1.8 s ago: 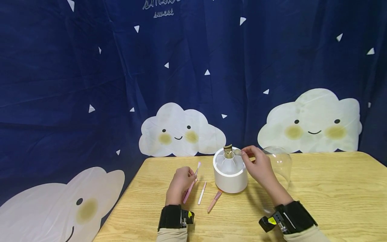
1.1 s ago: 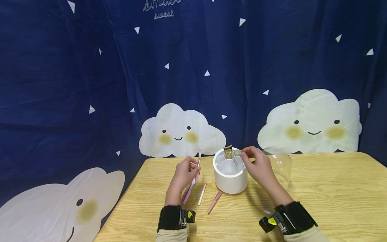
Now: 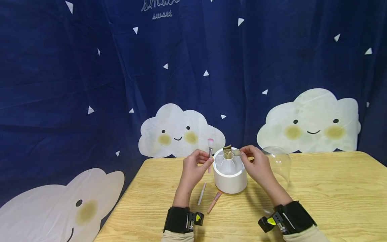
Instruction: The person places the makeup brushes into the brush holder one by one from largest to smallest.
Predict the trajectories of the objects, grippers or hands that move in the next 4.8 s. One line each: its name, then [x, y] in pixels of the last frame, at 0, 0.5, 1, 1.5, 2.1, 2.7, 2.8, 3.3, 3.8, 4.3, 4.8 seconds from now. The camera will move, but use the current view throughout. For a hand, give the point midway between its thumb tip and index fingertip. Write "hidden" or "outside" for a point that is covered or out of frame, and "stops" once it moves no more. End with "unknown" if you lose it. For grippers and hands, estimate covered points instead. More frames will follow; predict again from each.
pink makeup brush with pink-tipped white bristles: [210, 155] [217, 156] [224, 157] [228, 156] [228, 156] [234, 154] [235, 154] [240, 152] [239, 156] [238, 161] [237, 161]
left hand: [213, 158] [220, 158] [226, 160] [229, 163] [230, 164] [223, 161] [221, 160] [216, 163] [219, 166] stops
right hand: [242, 152] [240, 151] [229, 155] [229, 157] [229, 157] [236, 152] [237, 151] [242, 150] [241, 153] [241, 158] [240, 161]

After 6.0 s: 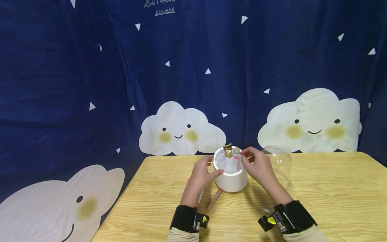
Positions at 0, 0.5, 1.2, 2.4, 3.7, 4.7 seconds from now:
pink makeup brush with angled pink-tipped white bristles: hidden hidden hidden [191, 186] [205, 160] [227, 154]
left hand: [220, 163] [213, 163] [199, 181] [190, 187] [207, 162] [229, 157]
right hand: [244, 155] [245, 154] [244, 155] [243, 156] [243, 156] [233, 154]

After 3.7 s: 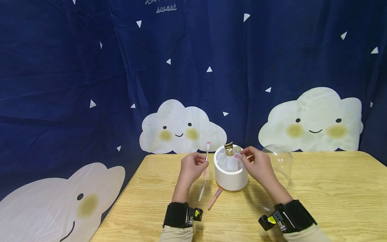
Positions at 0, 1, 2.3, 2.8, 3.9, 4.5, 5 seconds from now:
pink makeup brush with angled pink-tipped white bristles: [206, 159] [229, 153] [237, 151] [243, 150] [241, 156] [240, 158] [239, 161]
left hand: [208, 161] [231, 156] [226, 154] [218, 161] [221, 164] stops
right hand: [244, 155] [234, 153] [238, 151] [245, 149] [244, 156] stops

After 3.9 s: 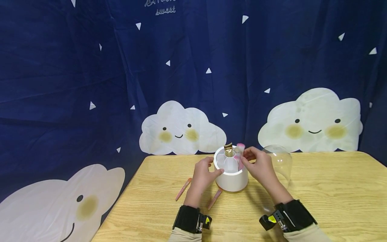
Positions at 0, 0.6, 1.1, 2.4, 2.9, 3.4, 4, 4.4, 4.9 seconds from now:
left hand: [220, 165] [221, 165] [221, 165] [222, 163] [219, 164] [219, 163] [221, 163] [221, 165] [217, 191]

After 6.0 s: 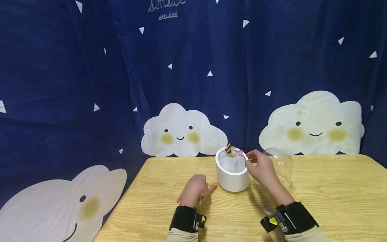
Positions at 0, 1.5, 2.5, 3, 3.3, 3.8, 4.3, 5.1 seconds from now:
rose makeup brush with wide orange bristles: [208, 192] [221, 156] [232, 157] [237, 154] [241, 152] [242, 153] [242, 155] [242, 157]
left hand: [211, 190] [224, 158] [232, 160] [223, 157] [217, 159] [219, 161] [221, 163] [223, 165]
right hand: [249, 159] [238, 154] [233, 156] [238, 152] [242, 150] [243, 152] [244, 153] [243, 155]

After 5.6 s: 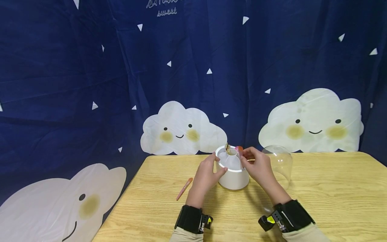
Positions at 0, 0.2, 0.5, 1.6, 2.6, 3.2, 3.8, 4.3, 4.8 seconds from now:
left hand: [224, 162] [224, 163] [224, 162] [224, 163] [201, 160] [198, 164] [189, 180] stops

